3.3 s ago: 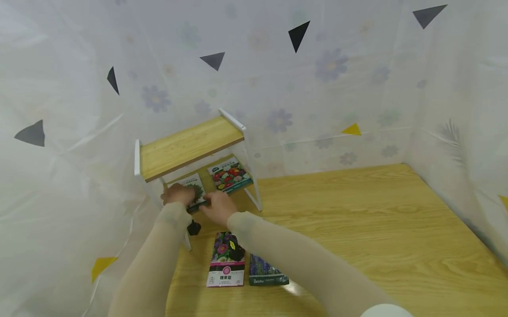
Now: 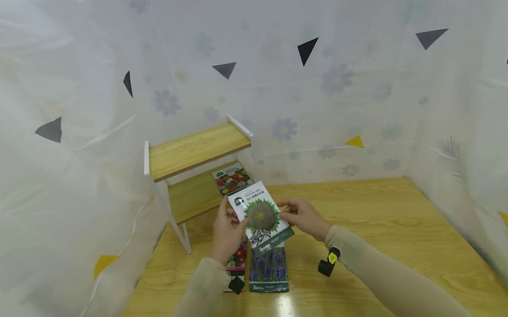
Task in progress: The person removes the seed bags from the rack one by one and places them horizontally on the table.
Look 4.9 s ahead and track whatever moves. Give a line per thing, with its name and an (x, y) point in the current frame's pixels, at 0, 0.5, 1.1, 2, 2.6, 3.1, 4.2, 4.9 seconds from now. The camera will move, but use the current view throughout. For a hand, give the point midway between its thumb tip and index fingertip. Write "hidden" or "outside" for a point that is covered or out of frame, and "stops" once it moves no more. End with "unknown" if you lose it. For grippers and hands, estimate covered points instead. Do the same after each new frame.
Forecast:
sunflower seed packet: (260, 217) (271, 224) (283, 236) (302, 240) (308, 242) (311, 247) (310, 255) (311, 259)
left hand: (240, 207) (251, 212) (264, 220) (287, 241) (296, 255) (300, 263) (304, 278) (303, 284)
right hand: (280, 210) (286, 211) (294, 210) (313, 213) (321, 216) (321, 222) (319, 231) (318, 237)

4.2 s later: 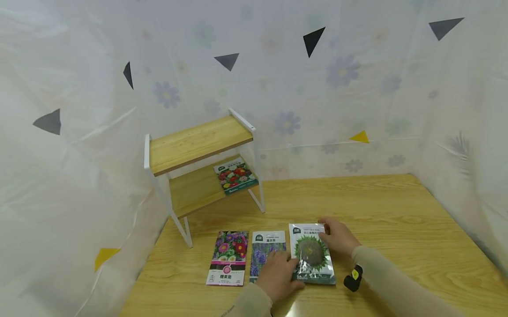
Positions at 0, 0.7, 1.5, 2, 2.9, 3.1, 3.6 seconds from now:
left hand: (304, 274) (304, 280) (304, 284) (304, 284) (293, 251) (279, 234) (240, 195)
right hand: (321, 227) (320, 233) (320, 236) (320, 235) (315, 216) (305, 211) (276, 201)

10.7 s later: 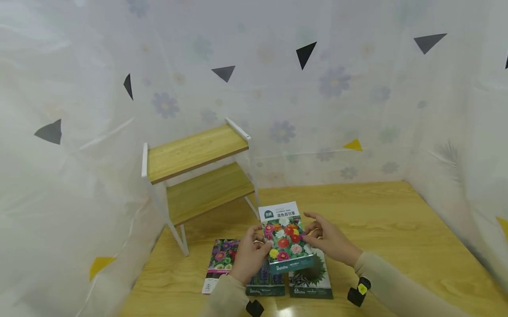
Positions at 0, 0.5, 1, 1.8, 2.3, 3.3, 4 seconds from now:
colorful zinnia seed packet: (286, 236) (313, 251) (326, 248) (335, 243) (342, 244) (353, 263) (352, 264)
left hand: (270, 233) (296, 243) (313, 256) (323, 264) (334, 268) (349, 292) (348, 293)
right hand: (305, 224) (324, 220) (338, 220) (345, 215) (350, 218) (353, 240) (353, 242)

